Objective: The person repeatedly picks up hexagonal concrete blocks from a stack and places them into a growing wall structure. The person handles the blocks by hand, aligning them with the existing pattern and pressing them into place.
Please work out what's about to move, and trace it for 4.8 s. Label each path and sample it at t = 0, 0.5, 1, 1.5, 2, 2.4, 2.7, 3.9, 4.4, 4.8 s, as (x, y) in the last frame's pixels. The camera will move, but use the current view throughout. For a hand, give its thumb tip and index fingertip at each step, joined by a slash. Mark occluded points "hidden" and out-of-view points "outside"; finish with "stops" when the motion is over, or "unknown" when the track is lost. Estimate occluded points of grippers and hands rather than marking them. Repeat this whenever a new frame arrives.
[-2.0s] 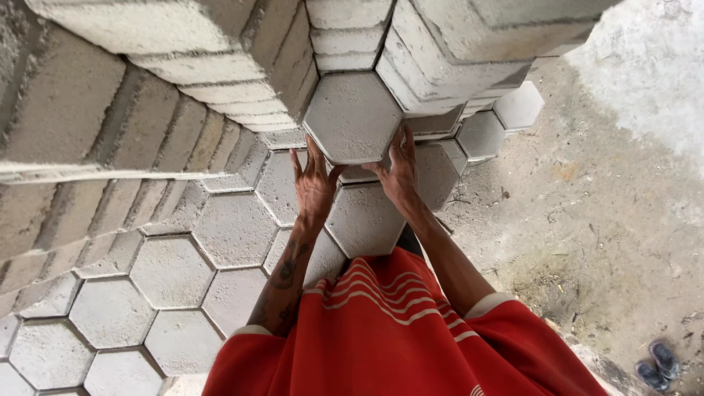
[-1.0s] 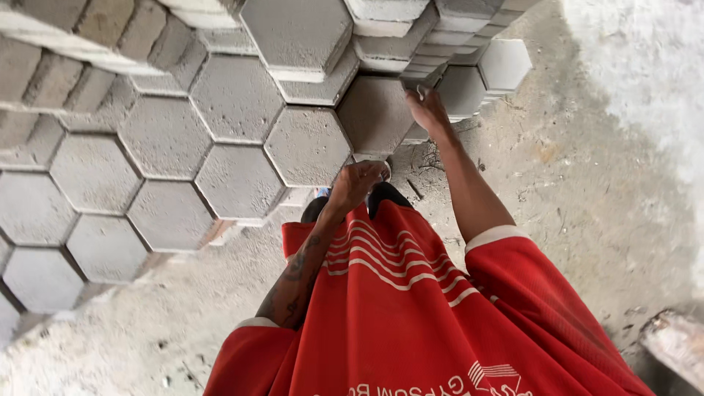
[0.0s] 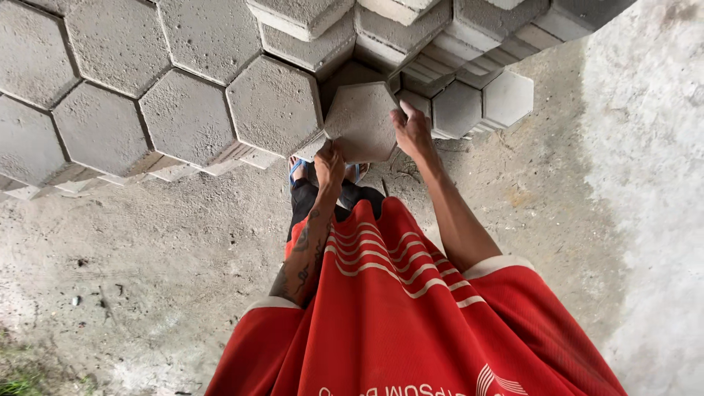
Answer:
hexagonal concrete block: (363, 121) (378, 143) (288, 7) outside outside outside outside outside outside outside
left hand: (333, 141)/(339, 152) (342, 156)/(339, 172) (252, 14)/(237, 51) (255, 9)/(242, 20) (271, 35)/outside (266, 2)/outside outside (261, 32)/outside (261, 15)/outside outside
right hand: (386, 112)/(395, 103) (411, 150)/(421, 136) (342, 20)/(367, 2) (265, 85)/(338, 39) (292, 41)/outside (293, 13)/outside (293, 17)/outside (296, 48)/(336, 12) (305, 35)/(342, 1) (302, 16)/(325, 1)

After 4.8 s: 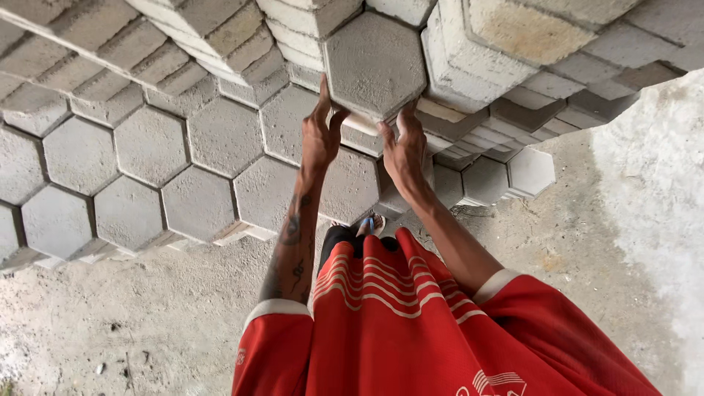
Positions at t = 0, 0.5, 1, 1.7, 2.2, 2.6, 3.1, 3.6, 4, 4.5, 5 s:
hexagonal concrete block: (375, 65) (380, 99) (380, 99) (380, 99) (380, 99) (380, 99) (380, 99) hidden hidden hidden hidden
hexagonal concrete block: (406, 184) (406, 184) (406, 184) (423, 177) (463, 191) (449, 152) (394, 91) (388, 81) (382, 40) (380, 63) (380, 63)
left hand: (348, 108)/(323, 73) (359, 156)/(346, 137) (393, 227)/(393, 229) (383, 205)/(386, 215) (401, 208)/(399, 230) (359, 132)/(353, 160) (349, 67)/(339, 96) (363, 138)/(326, 76) (362, 105)/(320, 49) (363, 113)/(323, 75) (385, 217)/(391, 214)
right hand: (382, 119)/(399, 109) (411, 162)/(417, 145) (431, 167)/(431, 171) (423, 176)/(429, 165) (463, 198)/(468, 190) (456, 157)/(462, 144) (392, 145)/(436, 114) (380, 146)/(424, 119) (380, 111)/(417, 84) (403, 133)/(428, 98) (434, 196)/(437, 189)

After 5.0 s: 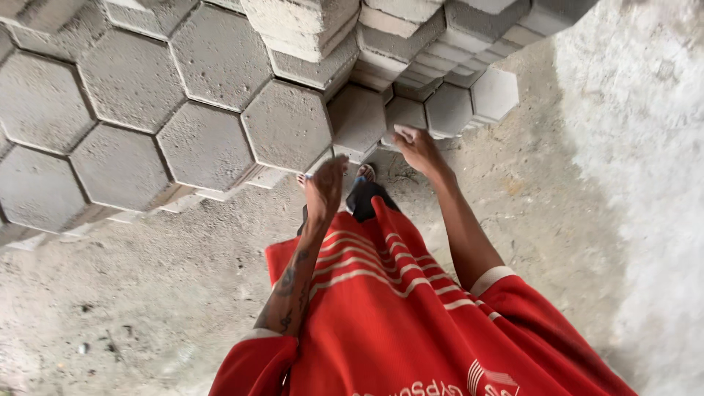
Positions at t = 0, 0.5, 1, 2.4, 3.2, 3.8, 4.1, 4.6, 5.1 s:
hexagonal concrete block: (357, 118) (356, 121) (363, 129) (312, 17) outside outside outside hidden hidden
left hand: (340, 167)/(346, 163) (346, 148)/(348, 155) (347, 150)/(351, 160) (239, 3)/(246, 42) (279, 62)/outside outside outside (339, 188)/(342, 183) (350, 167)/(349, 174)
right hand: (390, 137)/(393, 130) (373, 106)/(382, 99) (388, 128)/(394, 120) (374, 56)/(393, 29) (306, 73)/(385, 21) (298, 6)/outside (322, 20)/outside (396, 173)/(399, 167) (379, 123)/(390, 117)

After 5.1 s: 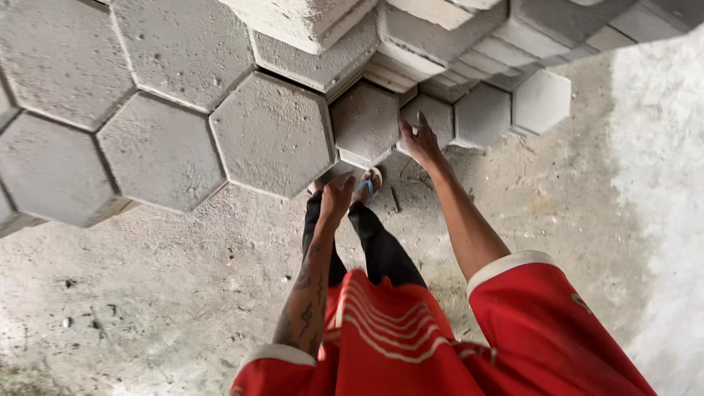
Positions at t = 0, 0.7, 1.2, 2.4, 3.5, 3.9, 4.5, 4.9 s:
hexagonal concrete block: (365, 122) (371, 137) (383, 162) hidden hidden hidden hidden hidden
left hand: (357, 176)/(354, 182) (347, 156)/(349, 165) (355, 181)/(344, 160) unknown
right hand: (399, 123)/(414, 115) (399, 129)/(414, 130) (414, 177)/(412, 166) unknown

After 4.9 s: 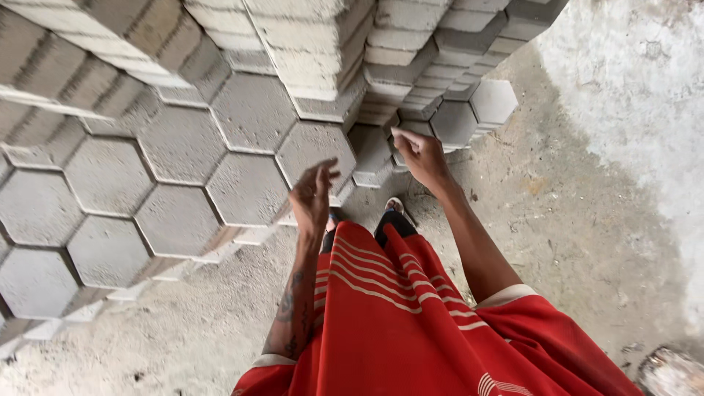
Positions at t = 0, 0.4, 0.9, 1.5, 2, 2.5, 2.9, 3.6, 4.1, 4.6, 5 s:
hexagonal concrete block: (370, 148) (370, 148) (370, 148) (370, 148) (379, 155) (395, 166) (441, 195) outside outside outside outside
left hand: (327, 166)/(335, 160) (376, 211)/(372, 211) (375, 208)/(376, 211) (363, 194)/(359, 197) (358, 182)/(355, 183) (379, 200)/(378, 211) (386, 214)/(382, 228) outside outside outside outside
right hand: (396, 136)/(391, 124) (423, 181)/(423, 177) (379, 139)/(388, 136) (391, 174)/(394, 177) (393, 157)/(398, 154) (406, 174)/(409, 174) (450, 179)/(451, 165) outside (326, 53)/outside (337, 23)/outside outside

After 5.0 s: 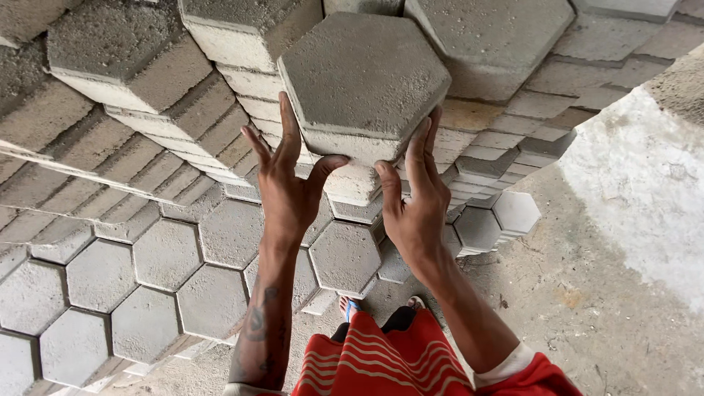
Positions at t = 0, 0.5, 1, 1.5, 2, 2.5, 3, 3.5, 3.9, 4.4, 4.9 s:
hexagonal concrete block: (363, 82) (354, 105) hidden hidden hidden hidden hidden hidden hidden hidden hidden
hexagonal concrete block: (344, 256) (344, 256) (344, 256) (344, 256) (338, 261) (347, 286) (359, 281) (348, 282) (279, 222) (276, 203) (284, 189)
left hand: (350, 161)/(287, 101) (330, 151)/(277, 97) (334, 278)/(343, 288) (349, 316)/(349, 313) (319, 326)/(322, 319) (330, 289)/(334, 275) (337, 260)/(337, 248) (334, 266)/(334, 250) (247, 212)/(251, 199) (242, 202)/(240, 195) (252, 195)/(252, 211)
right hand: (380, 162)/(420, 117) (373, 150)/(413, 115) (390, 272)/(391, 258) (369, 261)/(378, 248) (364, 258)/(376, 253) (374, 305)/(382, 297) (369, 311)/(383, 307) (356, 309)/(383, 297) (293, 236)/(316, 230) (297, 211)/(314, 209) (299, 209)/(314, 207)

